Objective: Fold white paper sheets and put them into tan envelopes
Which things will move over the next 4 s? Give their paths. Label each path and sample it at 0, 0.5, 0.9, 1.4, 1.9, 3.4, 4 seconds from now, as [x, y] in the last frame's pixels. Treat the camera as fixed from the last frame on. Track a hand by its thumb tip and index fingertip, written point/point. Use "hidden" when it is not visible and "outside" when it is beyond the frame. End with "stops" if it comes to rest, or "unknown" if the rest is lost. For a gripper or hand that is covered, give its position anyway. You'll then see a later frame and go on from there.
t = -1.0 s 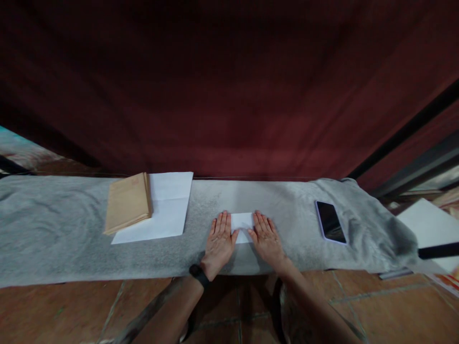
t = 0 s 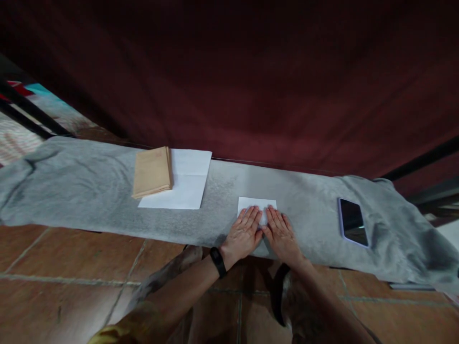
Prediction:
left hand: [261, 232]/[262, 214] [263, 236]/[262, 216] [263, 236]/[264, 216] [261, 233]/[261, 215] [246, 217]/[243, 201] [249, 203]/[246, 194] [247, 213]/[253, 207]
right hand: [266, 229]/[266, 212] [271, 231]/[273, 213] [271, 228]/[272, 210] [265, 228]/[261, 214] [266, 225]/[272, 208] [282, 207]/[281, 215] [277, 210]/[276, 201]

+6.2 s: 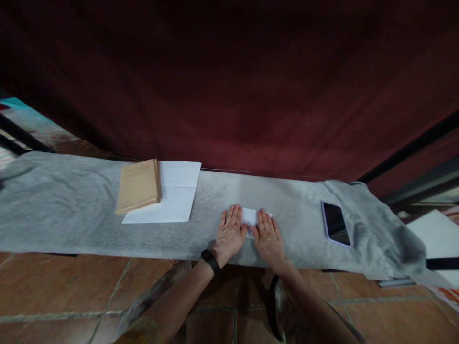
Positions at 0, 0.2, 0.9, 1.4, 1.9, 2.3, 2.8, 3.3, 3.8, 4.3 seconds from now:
folded white paper sheet: [252, 224] [252, 223] [252, 223] [252, 224] [251, 223] [252, 223] [252, 223] [252, 229] [261, 214] [246, 223]
left hand: [243, 226]/[241, 210] [240, 225]/[239, 210] [251, 229]/[251, 213] [244, 228]/[246, 212] [240, 223]/[237, 208] [244, 222]/[244, 207] [243, 222]/[244, 210] [240, 217]/[240, 218] [238, 201]/[241, 203] [238, 211]/[236, 199]
right hand: [254, 230]/[257, 214] [258, 230]/[264, 215] [261, 229]/[268, 216] [251, 230]/[254, 215] [261, 232]/[267, 216] [261, 228]/[266, 215] [257, 228]/[259, 214] [255, 229]/[258, 214] [265, 221]/[258, 209] [266, 224]/[261, 221]

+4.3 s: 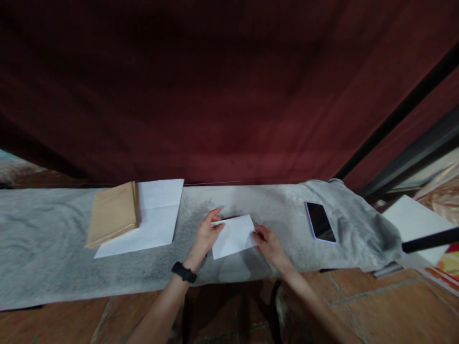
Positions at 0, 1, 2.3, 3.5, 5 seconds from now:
left hand: [224, 225]/[222, 212] [235, 243]/[237, 227] [233, 249]/[231, 233] [240, 252]/[240, 234] [228, 247]/[227, 229]
right hand: [253, 234]/[250, 232] [240, 245]/[240, 229] [243, 243]/[244, 228] [237, 243]/[234, 230] [241, 248]/[241, 230]

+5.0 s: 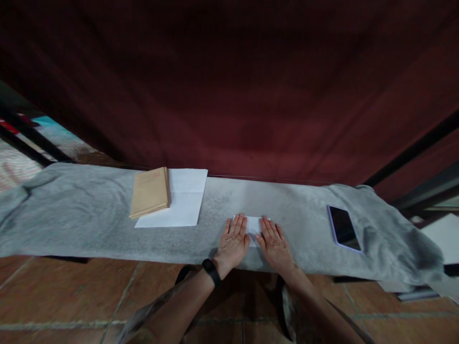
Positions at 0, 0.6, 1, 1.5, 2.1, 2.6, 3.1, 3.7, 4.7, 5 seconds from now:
folded white paper sheet: [254, 231] [256, 233] [257, 209] [252, 230] stops
left hand: [246, 236]/[246, 220] [249, 236]/[242, 220] [242, 227]/[253, 211] [246, 246]/[251, 233] [253, 241]/[251, 223] [256, 243]/[251, 223] [254, 242]/[251, 223] [244, 233]/[241, 218] [271, 272]/[274, 249] [271, 273]/[272, 249]
right hand: [259, 239]/[260, 222] [268, 225]/[264, 217] [275, 219]/[270, 216] [264, 242]/[257, 239] [258, 238]/[257, 222] [265, 240]/[269, 222] [267, 235]/[267, 220] [264, 240]/[262, 224] [266, 230]/[263, 216] [259, 234]/[254, 220]

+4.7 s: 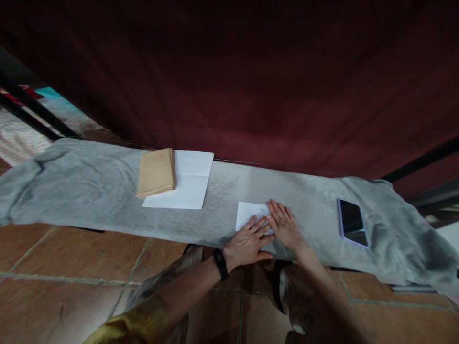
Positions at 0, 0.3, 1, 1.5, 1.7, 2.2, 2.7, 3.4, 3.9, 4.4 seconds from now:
left hand: [273, 258]/[277, 237] [272, 259]/[275, 237] [256, 227]/[255, 208] [259, 232]/[251, 207] [258, 232]/[251, 207] [256, 230]/[252, 207] [255, 227]/[259, 210] [257, 227]/[253, 208] stops
right hand: [270, 219]/[268, 204] [263, 222]/[259, 208] [263, 225]/[263, 208] [268, 224]/[270, 209] [272, 220]/[270, 207] [273, 219]/[270, 207] [260, 224]/[260, 209] [266, 229]/[271, 212] [272, 232]/[277, 215] [263, 234]/[263, 217]

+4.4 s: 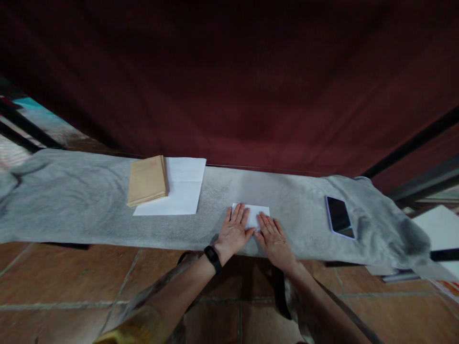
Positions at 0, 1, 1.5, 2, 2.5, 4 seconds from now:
left hand: [255, 229]/[248, 211] [254, 227]/[253, 211] [246, 220]/[245, 207] [239, 211]/[243, 204] [240, 209]/[242, 207] [252, 222]/[254, 211]
right hand: [258, 235]/[258, 218] [262, 224]/[259, 212] [264, 221]/[262, 209] [265, 217]/[262, 204] [266, 211]/[262, 209] [265, 224]/[262, 226]

